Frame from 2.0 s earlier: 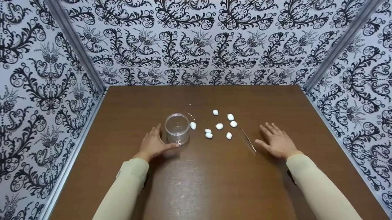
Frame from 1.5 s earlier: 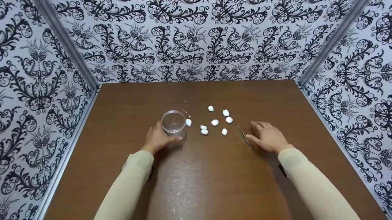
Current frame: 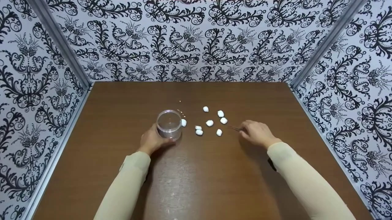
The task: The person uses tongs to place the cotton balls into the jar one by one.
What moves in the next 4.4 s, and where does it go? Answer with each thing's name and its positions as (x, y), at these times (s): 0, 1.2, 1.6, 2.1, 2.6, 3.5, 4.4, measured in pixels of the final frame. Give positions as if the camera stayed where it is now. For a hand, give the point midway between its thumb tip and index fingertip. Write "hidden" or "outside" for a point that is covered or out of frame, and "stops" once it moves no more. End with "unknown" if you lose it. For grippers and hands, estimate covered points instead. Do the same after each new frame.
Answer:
metal tongs: (237, 129) (228, 136) (228, 134) (228, 128) (201, 115) (187, 120) (231, 125)
white cotton ball: (219, 133) (219, 133) (219, 132) (219, 128) (191, 114) (177, 127) (179, 131)
right hand: (242, 133) (232, 140) (232, 137) (232, 132) (207, 118) (193, 123) (234, 128)

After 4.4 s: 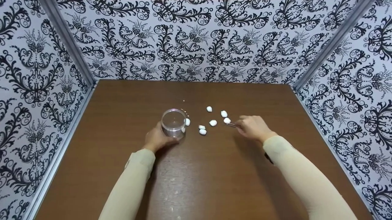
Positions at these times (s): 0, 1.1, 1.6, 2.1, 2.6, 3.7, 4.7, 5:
metal tongs: (235, 125) (235, 121) (236, 123) (236, 123) (236, 122) (206, 113) (191, 120) (205, 116)
white cotton ball: (227, 120) (227, 120) (227, 120) (227, 121) (228, 120) (197, 111) (177, 129) (171, 134)
right hand: (238, 128) (242, 126) (240, 127) (241, 128) (241, 126) (213, 117) (197, 123) (211, 120)

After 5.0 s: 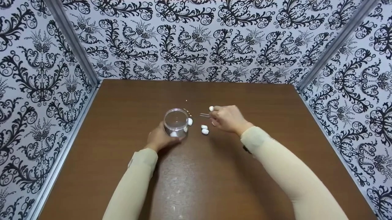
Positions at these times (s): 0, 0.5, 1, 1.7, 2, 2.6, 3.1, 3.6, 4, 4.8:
metal tongs: (207, 116) (237, 116) (234, 114) (234, 116) (234, 116) (233, 116) (212, 114) (193, 119) (192, 120) (212, 115)
white cotton ball: (227, 114) (227, 114) (227, 114) (227, 113) (227, 114) (224, 114) (203, 112) (183, 117) (183, 121) (181, 133)
right hand: (214, 119) (245, 121) (242, 119) (239, 120) (240, 120) (239, 119) (219, 118) (199, 122) (198, 123) (218, 119)

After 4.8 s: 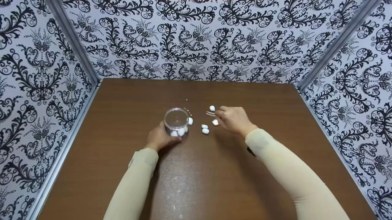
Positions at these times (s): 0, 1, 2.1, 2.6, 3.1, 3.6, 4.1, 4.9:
metal tongs: (213, 114) (224, 112) (219, 109) (222, 110) (219, 110) (207, 108) (191, 116) (199, 114)
white cotton ball: (212, 108) (212, 108) (212, 108) (214, 109) (211, 109) (197, 107) (181, 115) hidden
right hand: (219, 118) (231, 116) (226, 113) (228, 113) (227, 113) (214, 110) (199, 117) (206, 117)

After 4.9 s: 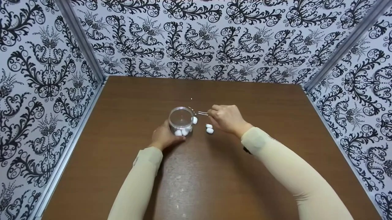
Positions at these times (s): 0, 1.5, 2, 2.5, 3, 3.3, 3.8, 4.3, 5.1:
metal tongs: (204, 113) (206, 117) (203, 119) (206, 118) (215, 114) (212, 109) (196, 114) (195, 117) (222, 121)
white cotton ball: (195, 120) (195, 120) (195, 120) (197, 119) (205, 115) (202, 109) (186, 115) (183, 122) (183, 122)
right hand: (211, 116) (211, 121) (208, 123) (211, 122) (222, 117) (219, 112) (203, 117) (203, 120) (229, 124)

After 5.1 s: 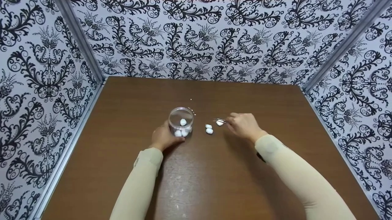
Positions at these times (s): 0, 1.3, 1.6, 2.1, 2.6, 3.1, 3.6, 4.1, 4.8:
metal tongs: (222, 121) (228, 124) (228, 123) (228, 122) (230, 121) (221, 117) (199, 114) (196, 118) (213, 119)
white cotton ball: (220, 123) (220, 123) (220, 122) (220, 121) (222, 120) (212, 116) (189, 113) (187, 117) (184, 125)
right hand: (229, 124) (235, 128) (234, 128) (233, 126) (236, 125) (226, 121) (206, 117) (203, 121) (218, 122)

